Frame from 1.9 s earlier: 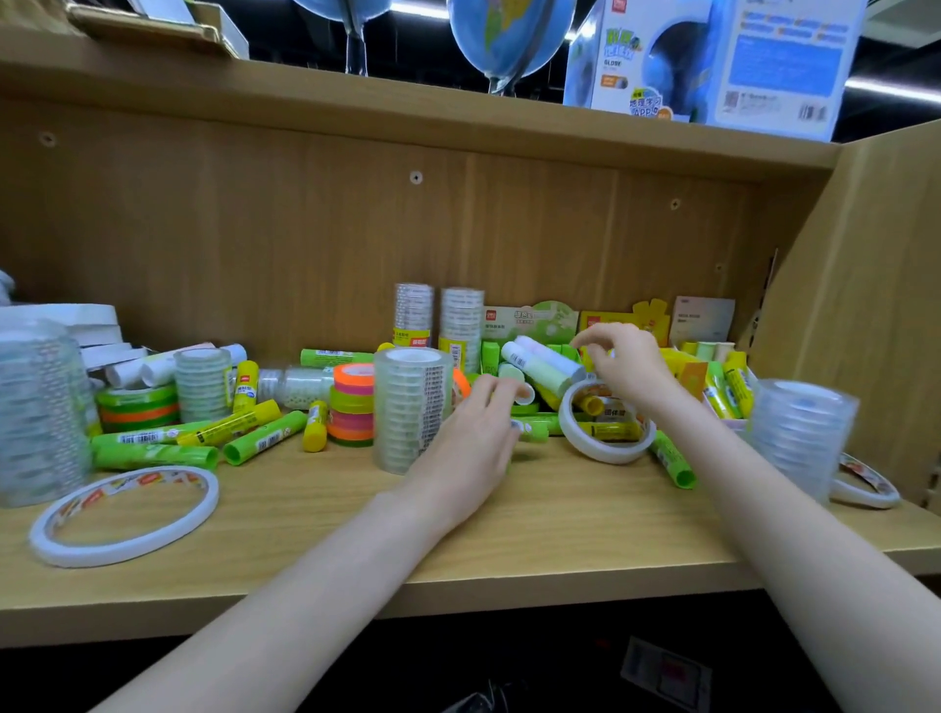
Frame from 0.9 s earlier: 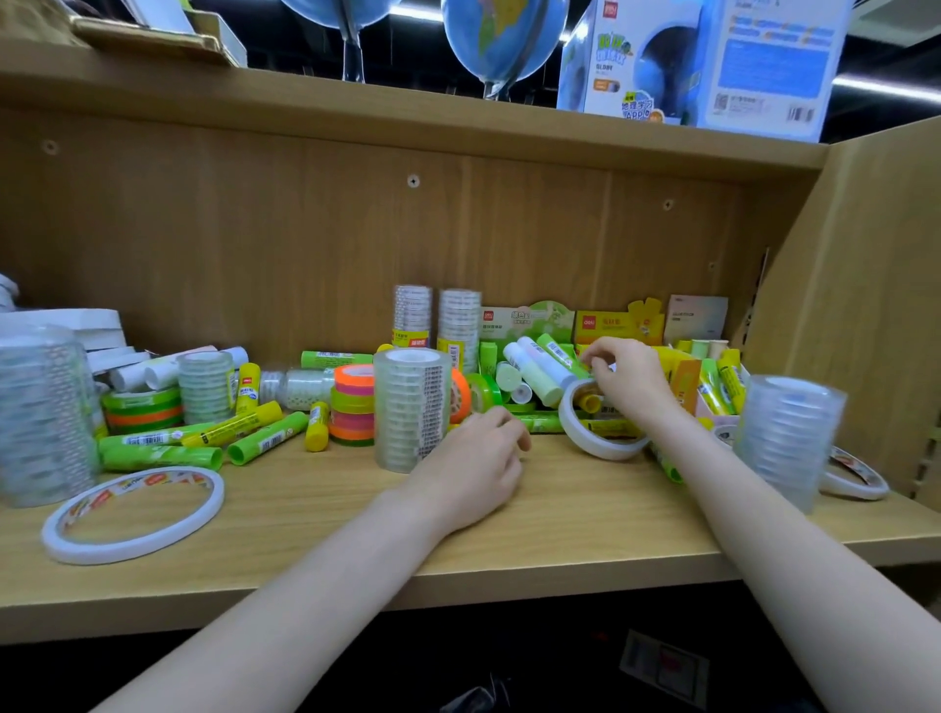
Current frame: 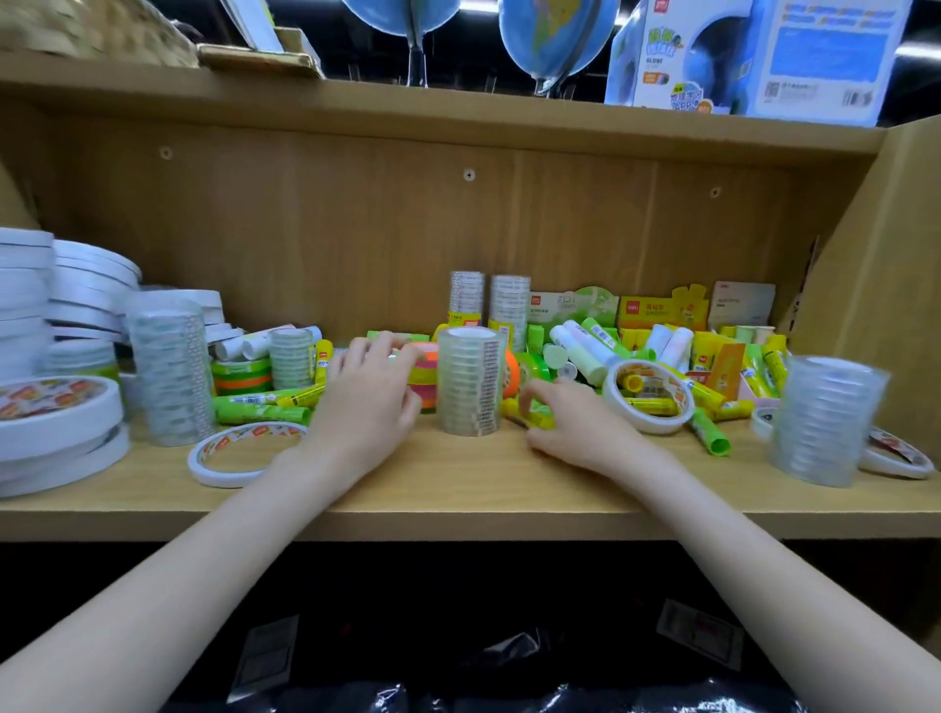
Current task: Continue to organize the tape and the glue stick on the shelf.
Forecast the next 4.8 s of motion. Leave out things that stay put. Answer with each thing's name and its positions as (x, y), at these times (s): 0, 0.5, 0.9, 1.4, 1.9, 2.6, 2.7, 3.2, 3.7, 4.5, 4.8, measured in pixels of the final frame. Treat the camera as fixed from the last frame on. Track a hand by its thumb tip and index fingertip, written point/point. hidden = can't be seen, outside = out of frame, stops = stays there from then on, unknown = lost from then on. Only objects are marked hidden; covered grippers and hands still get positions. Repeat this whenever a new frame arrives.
green glue stick: (362, 396) (368, 395) (378, 337) (595, 328) (596, 324) (590, 337) (586, 344) (602, 345) (633, 330) stops
yellow glue stick: (324, 360) (323, 356) (415, 352) (560, 346) (567, 339) (649, 320) (651, 332) hidden hidden hidden hidden
yellow and green glue stick pair: (529, 413) (512, 435) (508, 433) (693, 333) (651, 344) hidden hidden hidden hidden hidden hidden
left hand: (413, 383)/(414, 365) (373, 409)/(366, 376) (381, 353)/(391, 324) (581, 368)/(601, 347) (589, 347)/(605, 317) (576, 347)/(574, 325) (575, 353)/(572, 330) (589, 356)/(589, 328) (571, 380)/(587, 353) (421, 385)/(435, 374) (266, 430)/(273, 431)
right hand: (520, 433)/(514, 404) (502, 455)/(502, 428) (501, 452)/(484, 423) (676, 345)/(676, 329) (677, 336)/(647, 330) (668, 317)/(673, 310) (659, 325)/(661, 319) (623, 346)/(614, 329) (655, 323)/(663, 318) (547, 324)/(525, 326) (312, 377)/(291, 363)

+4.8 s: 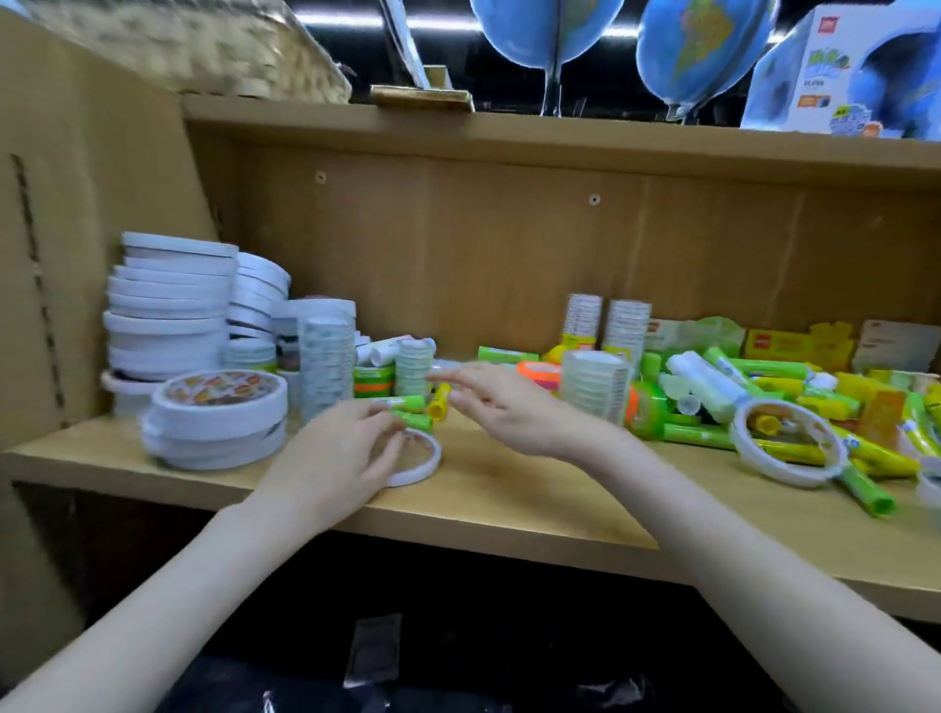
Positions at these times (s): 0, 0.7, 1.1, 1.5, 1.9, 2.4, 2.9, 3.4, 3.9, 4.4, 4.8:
pair of green glue sticks: (403, 412) (472, 438) (461, 421) (491, 450) (589, 487) (727, 494) (771, 429) (743, 443) (741, 438) (724, 420) (733, 423)
yellow glue stick: (440, 400) (440, 400) (444, 394) (474, 414) (514, 454) (597, 477) (668, 440) (692, 424) (693, 415) (683, 406) (700, 408)
yellow glue stick: (489, 411) (489, 411) (507, 422) (528, 435) (554, 450) (680, 462) (738, 427) (707, 433) (705, 430) (689, 414) (703, 402)
left hand: (411, 436)/(405, 437) (371, 421)/(378, 437) (385, 412)/(400, 408) (383, 417)/(395, 422) (489, 459)/(524, 408) (588, 473)/(611, 438) (666, 448)/(661, 422) (699, 439)/(696, 413) (710, 428)/(703, 400) (702, 416)/(681, 386) (716, 418)/(690, 383)
right hand: (449, 389)/(426, 374) (467, 452)/(461, 429) (439, 429)/(437, 388) (474, 455)/(458, 422) (564, 497)/(554, 463) (709, 516)/(696, 479) (730, 441)/(735, 415) (703, 441)/(707, 401) (704, 435)/(749, 449) (698, 423)/(704, 378) (713, 430)/(713, 367)

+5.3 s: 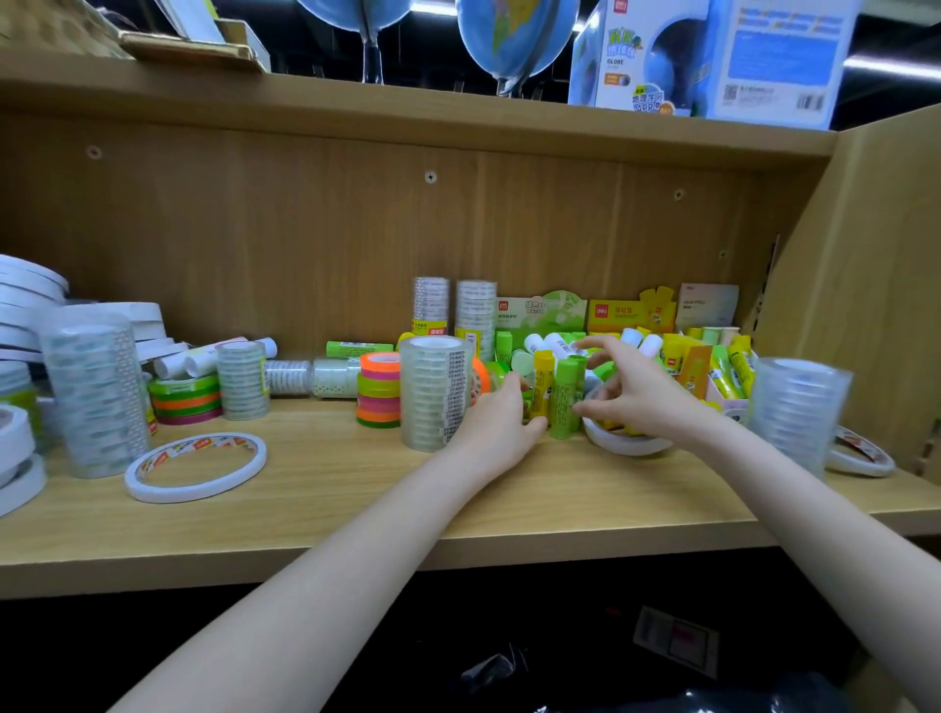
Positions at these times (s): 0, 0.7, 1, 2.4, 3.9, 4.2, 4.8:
pinkish white glue stick: hidden hidden hidden (254, 276) (535, 401) (549, 399) (551, 399)
white glue stick: (204, 362) (206, 357) (207, 356) (320, 358) (643, 428) (611, 419) (580, 402)
left hand: (545, 414)/(527, 383) (135, 401)/(163, 364) (107, 359)/(111, 298) (120, 379)/(125, 306) (558, 367)/(549, 338) (579, 381)/(559, 346) (557, 422)/(541, 330)
right hand: (569, 405)/(569, 345) (238, 351)/(227, 323) (198, 372)/(185, 345) (265, 303)/(269, 305) (592, 445)/(618, 434) (586, 443)/(599, 381) (574, 425)/(576, 344)

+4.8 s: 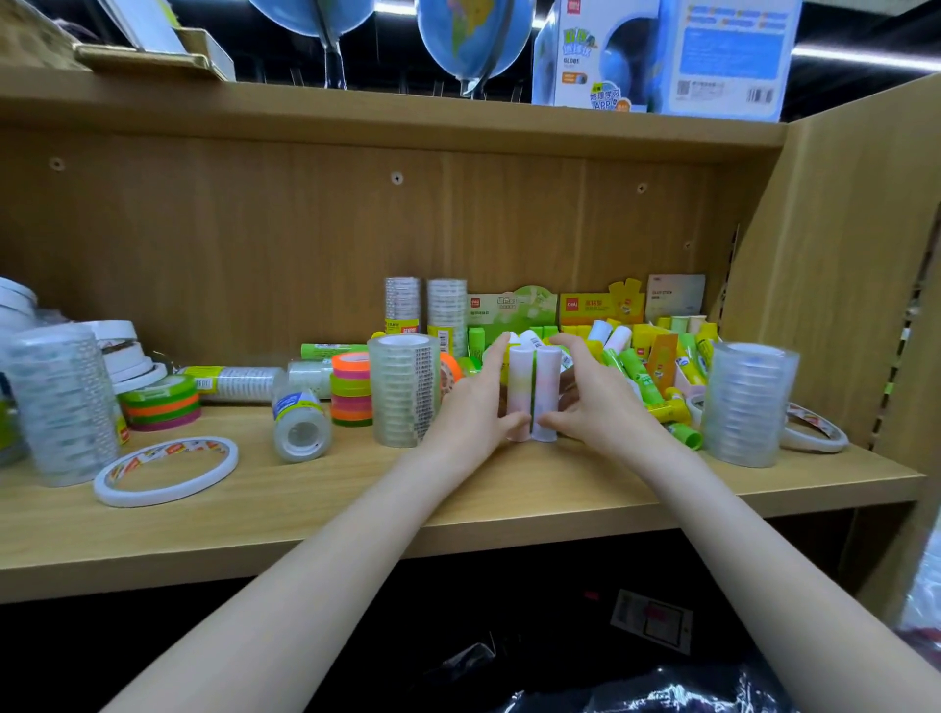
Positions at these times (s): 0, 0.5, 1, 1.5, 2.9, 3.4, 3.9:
tall wrapped stack of clear tape: (69, 404) (69, 404) (69, 404) (59, 372) (25, 407) stops
slim clear tape stack with yellow label: (232, 384) (232, 384) (232, 384) (196, 356) (96, 298) stops
green and orange tape stack: (160, 403) (160, 403) (160, 403) (160, 403) (160, 403) (193, 408) (225, 411)
left hand: (525, 413)/(507, 324) (475, 416)/(488, 368) (133, 435)/(159, 408) (110, 415)/(81, 322) (58, 404)/(39, 330) stops
right hand: (541, 415)/(541, 337) (546, 394)/(554, 328) (215, 383)/(216, 349) (216, 356)/(233, 330) (117, 347)/(118, 315) (180, 411)/(177, 363) (141, 400)/(91, 307)

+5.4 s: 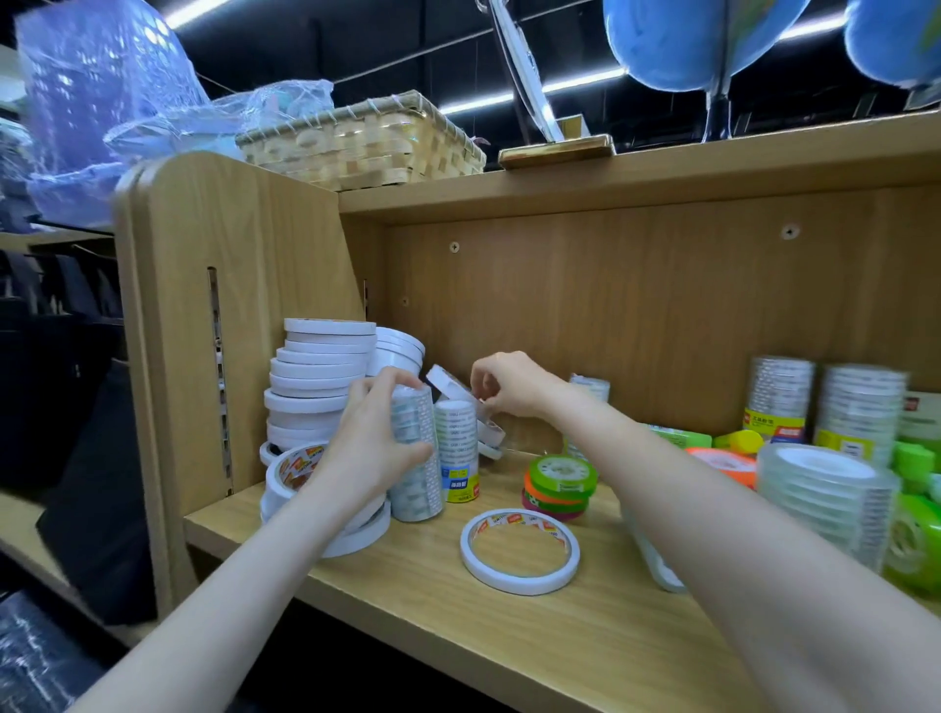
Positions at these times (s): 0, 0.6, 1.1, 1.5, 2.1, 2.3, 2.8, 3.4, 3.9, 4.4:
tall wrapped stack of clear tape: (415, 453) (412, 453) (406, 443) (409, 449) (408, 447) (406, 447) (405, 450) (429, 441) (519, 435) (544, 423)
slim clear tape stack with yellow and blue label: (457, 450) (458, 453) (535, 422) (535, 422) (535, 422) (535, 422) (535, 422) (535, 422) hidden hidden
bunch of white tape rolls: (462, 397) (440, 404) (440, 404) (467, 387) (463, 330) (447, 389) (447, 397) (456, 402) stops
left hand: (430, 436)/(424, 386) (426, 426)/(415, 389) (410, 420)/(400, 381) (422, 425)/(417, 387) (418, 426)/(418, 389) (417, 428)/(417, 388) (410, 429)/(411, 391) (407, 382)/(394, 343) (364, 531)/(349, 471) (325, 537)/(331, 467)
right hand: (488, 401)/(479, 391) (459, 434)/(453, 400) (465, 442)/(453, 365) (481, 409)/(489, 377) (482, 349)/(482, 324) (454, 432)/(441, 385) (461, 448)/(449, 402) (467, 419)/(435, 367) (499, 439)/(508, 381) (379, 446)/(375, 415)

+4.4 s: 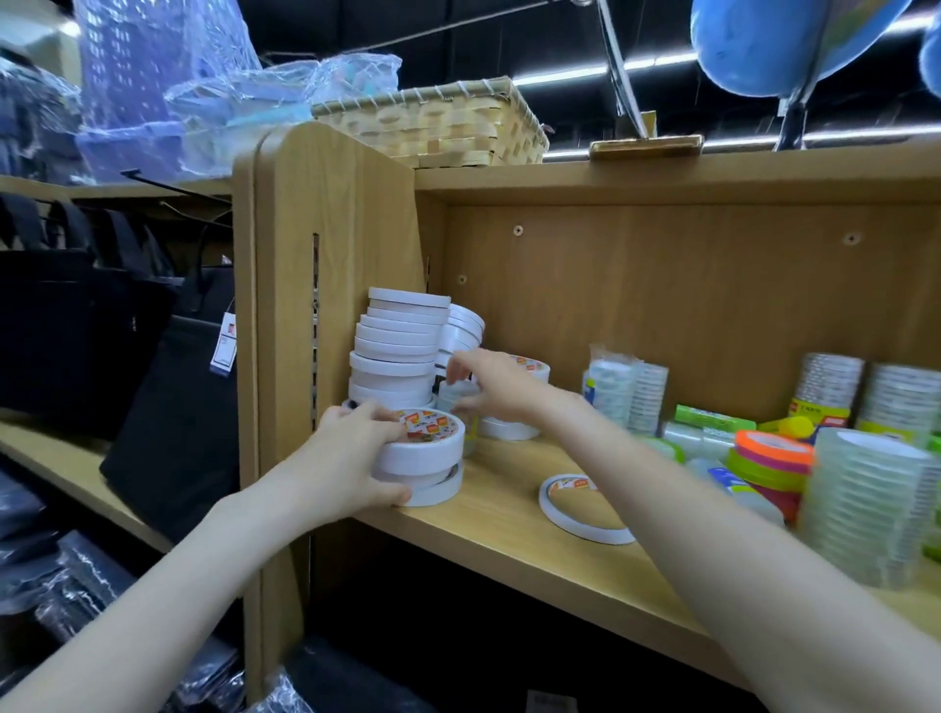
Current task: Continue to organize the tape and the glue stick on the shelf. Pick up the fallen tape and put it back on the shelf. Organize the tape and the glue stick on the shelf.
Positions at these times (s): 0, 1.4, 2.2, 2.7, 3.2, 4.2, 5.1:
thin white tape ring: (585, 509) (495, 500) outside outside outside (478, 395) (478, 399)
small clear tape stack with blue label: (735, 491) (735, 491) (735, 491) (735, 491) (735, 491) (735, 491) (730, 461)
short clear tape stack with yellow label: (460, 404) (662, 426) (634, 510) hidden hidden hidden (628, 450)
short stack of wide white tape rolls: (418, 456) (481, 433) stops
left hand: (421, 486)/(418, 426) (501, 364)/(501, 383) (496, 572)/(502, 534) outside outside (446, 449)/(461, 403) (634, 472)/(632, 405)
right hand: (454, 411)/(447, 383) (670, 424)/(667, 400) (576, 606)/(566, 590) outside outside (537, 394)/(527, 394) (706, 417)/(727, 398)

